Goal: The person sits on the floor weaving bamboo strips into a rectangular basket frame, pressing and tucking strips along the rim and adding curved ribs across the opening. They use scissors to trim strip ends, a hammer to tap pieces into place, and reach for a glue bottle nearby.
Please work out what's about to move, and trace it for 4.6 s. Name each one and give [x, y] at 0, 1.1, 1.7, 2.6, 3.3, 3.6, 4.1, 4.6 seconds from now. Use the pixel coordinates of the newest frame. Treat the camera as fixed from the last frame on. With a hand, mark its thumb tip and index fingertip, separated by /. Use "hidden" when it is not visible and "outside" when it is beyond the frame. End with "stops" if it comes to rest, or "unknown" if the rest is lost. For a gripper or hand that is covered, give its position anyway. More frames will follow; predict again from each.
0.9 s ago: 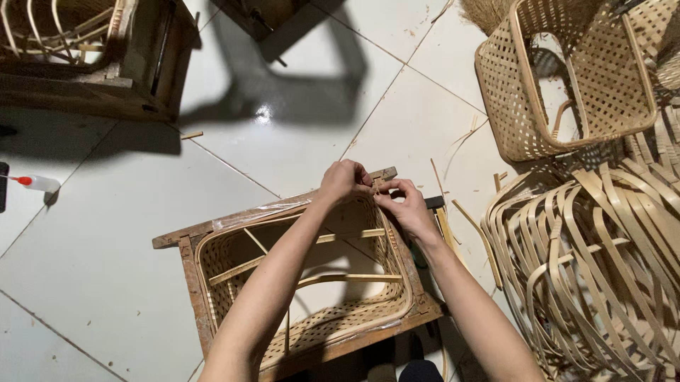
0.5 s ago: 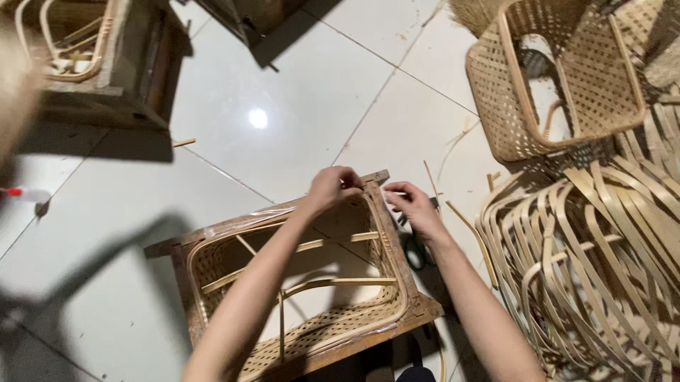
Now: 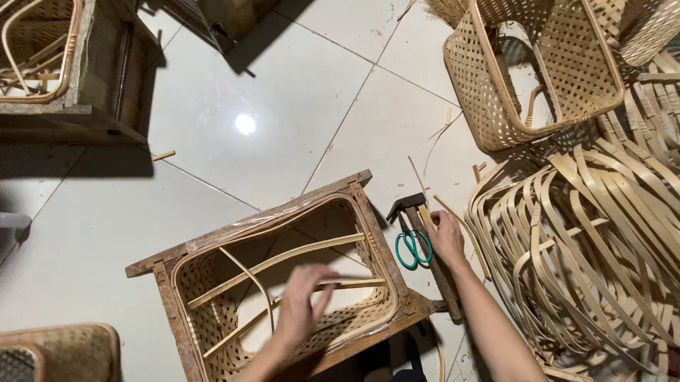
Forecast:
curved bamboo strip: [430, 225] [375, 281] [358, 275] [355, 270] [353, 260] stops
curved bamboo strip: hidden [444, 247] [444, 247] [444, 247] [444, 240] [418, 207] [325, 283] [326, 282]
left hand: [333, 281]/[335, 273] [349, 360]/[344, 337] [301, 231]/[304, 214] [294, 211]/[299, 208] [270, 232]/[273, 218] [272, 227]/[270, 219] stops
right hand: [425, 219]/[432, 212] [362, 192]/[350, 196] [329, 210]/[334, 217] [323, 217]/[326, 218] [431, 211]/[433, 203] [412, 179]/[406, 167] [305, 220]/[301, 226] [292, 229]/[296, 230]

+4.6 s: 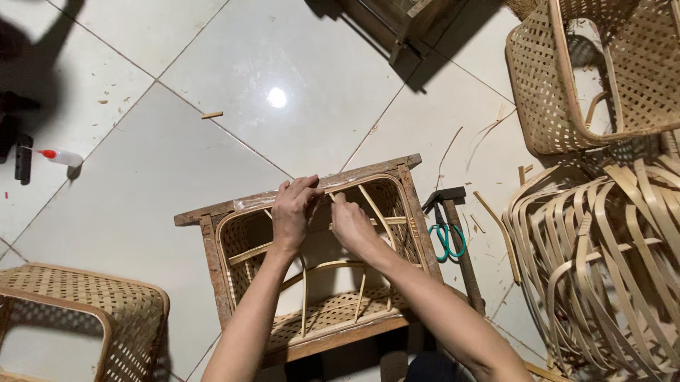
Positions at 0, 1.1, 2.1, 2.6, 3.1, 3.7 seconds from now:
hammer with wooden handle: [461, 244] [461, 244] [461, 244] [461, 244] [460, 242] [512, 228]
curved bamboo strip: [504, 231] [444, 213] [336, 266] [334, 264] [341, 261] [341, 261]
left hand: [318, 196]/[317, 190] [301, 202]/[301, 193] [287, 204]/[294, 193] [289, 205]/[297, 192] [314, 218]/[326, 186] [339, 306]/[360, 296]
right hand: [338, 204]/[339, 206] [454, 139]/[443, 137] [314, 213]/[317, 207] [315, 220]/[317, 206] [453, 231]/[464, 218] [496, 231]/[514, 230]

